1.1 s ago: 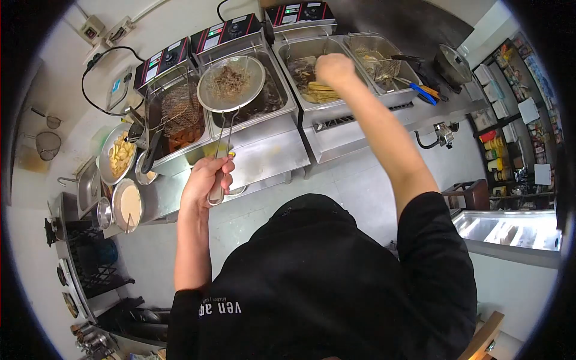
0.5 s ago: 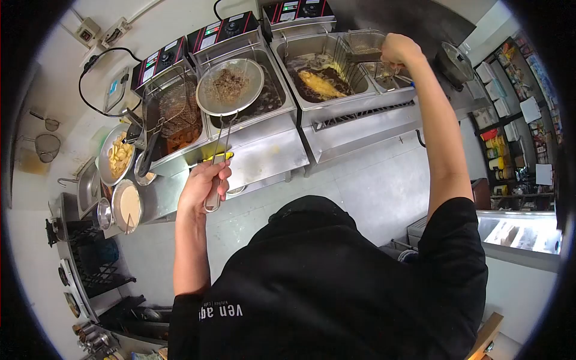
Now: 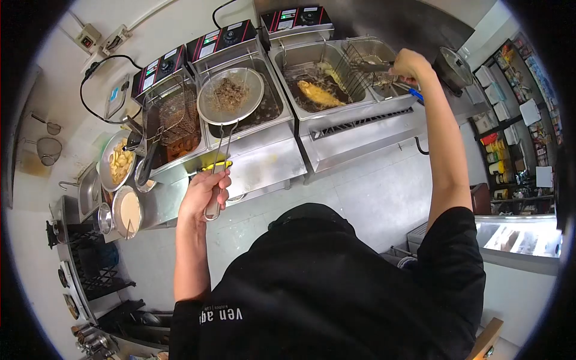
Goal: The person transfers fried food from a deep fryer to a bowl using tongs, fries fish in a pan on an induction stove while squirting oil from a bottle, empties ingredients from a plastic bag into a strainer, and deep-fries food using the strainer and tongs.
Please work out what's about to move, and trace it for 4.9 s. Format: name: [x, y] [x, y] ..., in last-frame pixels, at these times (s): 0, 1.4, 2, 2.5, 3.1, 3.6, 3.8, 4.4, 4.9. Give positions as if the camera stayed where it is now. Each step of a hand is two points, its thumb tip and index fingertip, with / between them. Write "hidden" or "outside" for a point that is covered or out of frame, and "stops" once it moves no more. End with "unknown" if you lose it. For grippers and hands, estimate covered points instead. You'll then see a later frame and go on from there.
round mesh strainer with fried bits: [230, 96] [218, 66] [220, 64] [228, 58] [233, 53] [241, 46] [242, 48] [233, 54] [222, 67]
metal tongs: [376, 67] [391, 37] [398, 31] [403, 26] [427, 10] [427, 11] [423, 12] [401, 6] [369, 39]
L-shaped wire fryer rack: [349, 79] [342, 72] [349, 65] [358, 65] [384, 40] [389, 41] [386, 42] [361, 46] [341, 75]
whole fried fish: [319, 94] [321, 79] [327, 70] [333, 64] [363, 39] [377, 40] [374, 41] [340, 50] [317, 85]
left hand: [223, 170]/[230, 174] [209, 141]/[218, 144] [213, 122]/[221, 126] [213, 126]/[220, 130] [214, 127]/[222, 131] [223, 121]/[231, 125] [225, 120]/[233, 124] [219, 127]/[227, 132] [209, 145]/[215, 152]
right hand: [396, 74]/[403, 76] [418, 40]/[416, 38] [428, 34]/[425, 31] [431, 28]/[428, 25] [449, 13]/[446, 10] [444, 13]/[442, 10] [443, 14]/[440, 11] [426, 8]/[424, 6] [391, 41]/[392, 43]

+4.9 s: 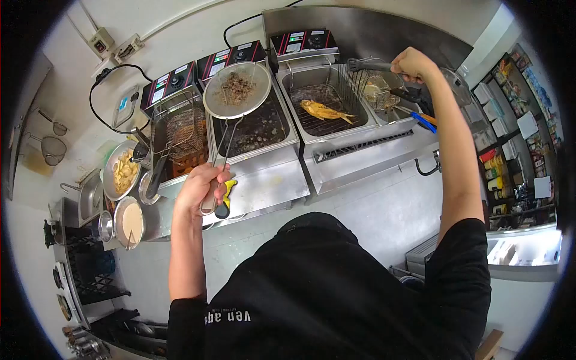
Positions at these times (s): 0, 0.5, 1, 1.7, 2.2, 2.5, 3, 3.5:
round mesh strainer with fried bits: [237, 90] [238, 98] [233, 104] [232, 108] [236, 120] [238, 127] [230, 132] [220, 140]
metal tongs: [373, 66] [362, 94] [322, 122] [321, 130] [306, 136] [266, 134] [255, 98] [266, 111]
whole fried fish: [323, 111] [315, 120] stops
left hand: [221, 165]/[226, 172] [220, 173]/[227, 176] [219, 174]/[226, 178] [223, 179]/[229, 182] [240, 190]/[241, 195] [244, 200]/[244, 205] [246, 204]/[247, 210] [244, 207]/[247, 215]
right hand: [394, 69]/[395, 69] [380, 105]/[382, 103] [338, 139]/[337, 138] [342, 142]/[348, 140] [339, 149]/[336, 135] [296, 136]/[292, 131] [281, 94]/[279, 93] [286, 124]/[289, 113]

